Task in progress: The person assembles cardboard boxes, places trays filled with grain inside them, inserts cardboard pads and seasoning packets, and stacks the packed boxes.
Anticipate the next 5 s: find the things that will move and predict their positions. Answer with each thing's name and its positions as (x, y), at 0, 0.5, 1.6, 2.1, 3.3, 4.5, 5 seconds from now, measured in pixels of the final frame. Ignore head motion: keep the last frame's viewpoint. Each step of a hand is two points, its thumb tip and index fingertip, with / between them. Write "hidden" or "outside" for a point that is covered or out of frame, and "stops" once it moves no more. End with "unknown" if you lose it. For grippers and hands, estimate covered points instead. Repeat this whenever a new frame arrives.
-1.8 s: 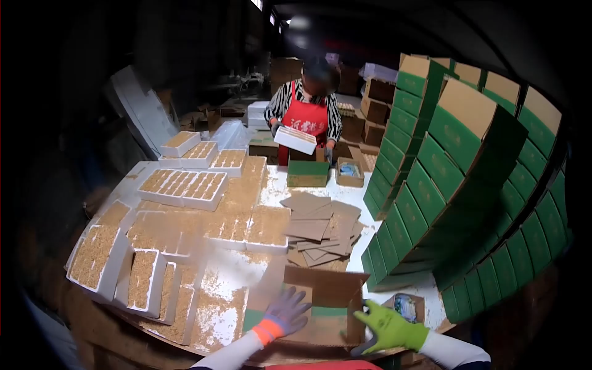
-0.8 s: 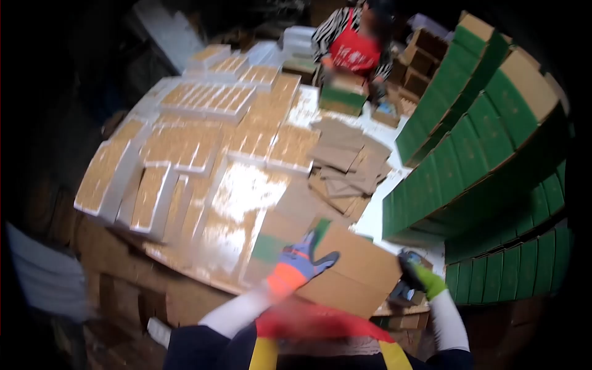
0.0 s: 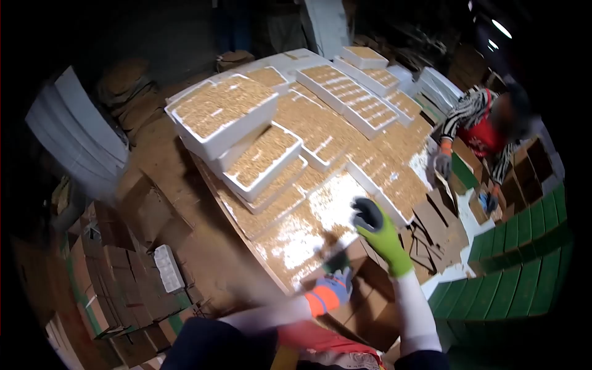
green and brown cardboard box: (365, 301) (350, 303) (367, 313) (366, 305) (388, 317) (363, 301) (363, 292)
white foam tray of grain: (222, 108) (224, 116) (387, 307) (367, 301) (388, 319) hidden hidden
brown cardboard pad: hidden hidden (393, 255) (393, 255) (401, 257) (370, 303) (366, 296)
left hand: (347, 286)/(346, 268) (354, 287)/(353, 275) (342, 275)/(348, 261) (354, 247)/(354, 242) (347, 233)/(344, 209) (348, 299)/(357, 279) (347, 277)/(345, 265)
right hand: (358, 218)/(363, 199) (265, 99)/(273, 111) (405, 332)/(416, 323) (381, 321)/(389, 328) (415, 333)/(424, 327) (384, 323)/(395, 313) (384, 312)/(401, 310)

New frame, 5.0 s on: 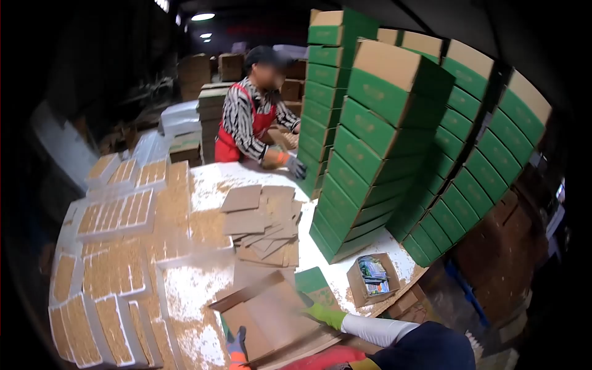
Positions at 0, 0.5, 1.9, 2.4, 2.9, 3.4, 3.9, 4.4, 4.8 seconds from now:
green and brown cardboard box: (266, 319) (341, 48) hidden hidden hidden hidden hidden hidden hidden
green and brown cardboard box: (313, 285) (313, 285) (263, 321) (251, 312) (259, 307) (258, 302) (258, 308) (263, 302) (255, 332)
left hand: (245, 327)/(237, 321) (320, 79)/(321, 88) (238, 362)/(212, 357) (207, 304)/(200, 282) (280, 340)/(281, 325) (242, 323)/(240, 308) (241, 317)/(230, 298) (244, 337)/(208, 314) (214, 345)/(195, 332)
right hand: (292, 310)/(305, 288) (456, 93)/(462, 91) (315, 317)/(326, 308) (275, 288)/(281, 274) (242, 279)/(245, 271) (287, 306)/(273, 277) (253, 264)/(252, 245) (317, 275)/(298, 290) (289, 306)/(279, 295)

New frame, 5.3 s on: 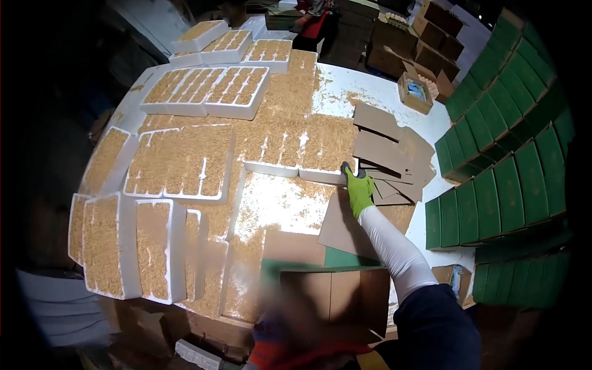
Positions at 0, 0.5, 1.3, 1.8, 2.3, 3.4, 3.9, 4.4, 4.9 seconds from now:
green and brown cardboard box: (333, 303) (333, 299) (320, 266) (327, 296) (321, 292) (300, 295) (300, 295) (316, 298) (315, 290)
white foam tray of grain: (328, 146) (331, 147) (379, 306) (329, 307) (319, 298) (310, 294) (310, 294) hidden hidden
brown cardboard pad: (347, 229) (347, 229) (347, 229) (347, 229) (347, 229) (363, 221) (322, 202) (341, 327) (341, 327)
left hand: (285, 317)/(278, 302) (303, 313)/(290, 290) (302, 285)/(294, 267) (274, 299)/(275, 286) (265, 302)/(264, 288) (328, 223)/(345, 212) (259, 217)/(271, 201) (290, 335)/(303, 326) (282, 306)/(273, 281)
right hand: (344, 167)/(353, 176) (347, 157)/(357, 159) (430, 295)/(418, 270) (366, 289)/(360, 276) (345, 287)/(342, 270) (453, 308)/(458, 302) (466, 284)/(467, 284) (404, 316)/(414, 303) (360, 310)/(367, 293)

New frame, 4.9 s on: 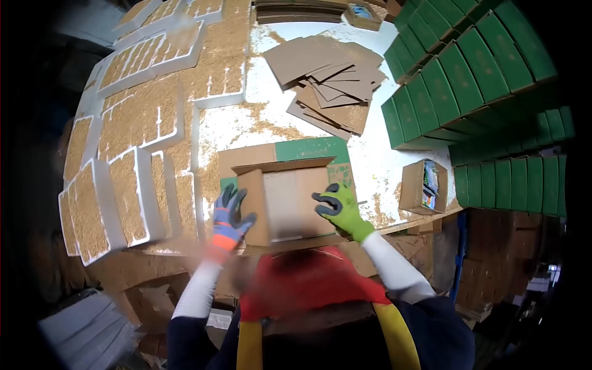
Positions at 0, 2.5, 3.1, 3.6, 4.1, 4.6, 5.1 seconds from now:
tall stack of green boxes: hidden hidden (491, 47) (500, 47) (497, 53) (462, 89) (462, 89)
small carton of seasoning packets: (425, 187) (425, 187) (425, 187) (425, 187) (425, 187) (425, 187) (388, 199)
green and brown cardboard box: (282, 154) (282, 154) (282, 154) (282, 154) (282, 154) (282, 154) (282, 186)

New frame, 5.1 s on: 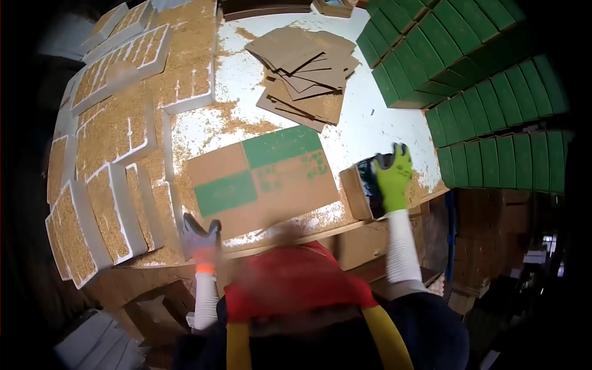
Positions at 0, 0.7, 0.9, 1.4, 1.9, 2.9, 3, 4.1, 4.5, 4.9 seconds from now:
small carton of seasoning packets: (370, 188) (374, 184) (374, 184) (374, 184) (373, 187) (164, 209) (147, 215) (385, 182) (394, 185) (394, 185)
green and brown cardboard box: (262, 183) (270, 196) (274, 197) (321, 179) (425, 135) (297, 152) (281, 152) (303, 64) (275, 172) (278, 176)
left hand: (216, 224)/(187, 215) (209, 236)/(185, 215) (218, 248)/(199, 214) (230, 203)/(253, 180) (370, 193)/(347, 168) (150, 241)/(159, 228) (135, 249)/(144, 235) (375, 187)/(363, 182) (331, 215)/(332, 197) (281, 222)/(271, 193)
right hand: (375, 161)/(391, 147) (311, 190)/(324, 174) (313, 178)/(324, 162) (328, 213)/(326, 153) (461, 171)/(464, 159) (305, 185)/(321, 169) (275, 182)/(293, 162) (441, 125)/(439, 96) (307, 164)/(293, 148) (293, 152)/(284, 133)

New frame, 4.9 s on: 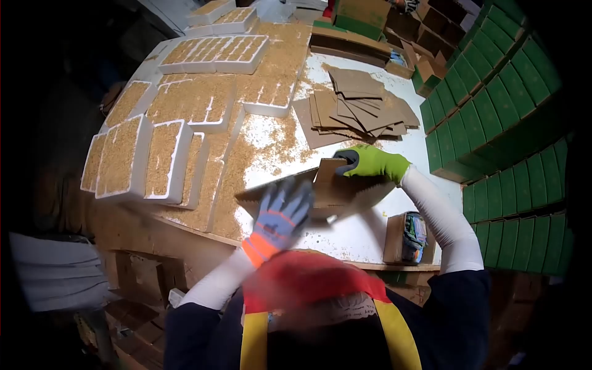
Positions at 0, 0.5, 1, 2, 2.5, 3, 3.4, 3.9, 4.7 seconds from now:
green and brown cardboard box: (319, 190) (311, 185) (311, 191) (310, 173) (299, 204) (304, 200) (307, 200) (309, 211) (297, 196)
white foam tray of grain: (120, 157) (120, 157) (120, 157) (120, 157) (120, 157) (134, 157) (160, 154) (308, 203) (296, 200)
left hand: (309, 220)/(311, 191) (270, 198)/(277, 176) (295, 193)/(301, 179) (268, 211)/(250, 174) (265, 206)/(261, 193) (274, 202)/(272, 198) (273, 210)/(273, 197) (261, 193)/(260, 184) (257, 189)/(256, 190)
right hand: (339, 170)/(336, 155) (280, 136)/(277, 126) (325, 236)/(319, 215) (355, 206)/(346, 199) (213, 122)/(211, 102) (165, 141)/(178, 139) (184, 144)/(203, 131) (350, 211)/(362, 192) (330, 204)/(332, 195)

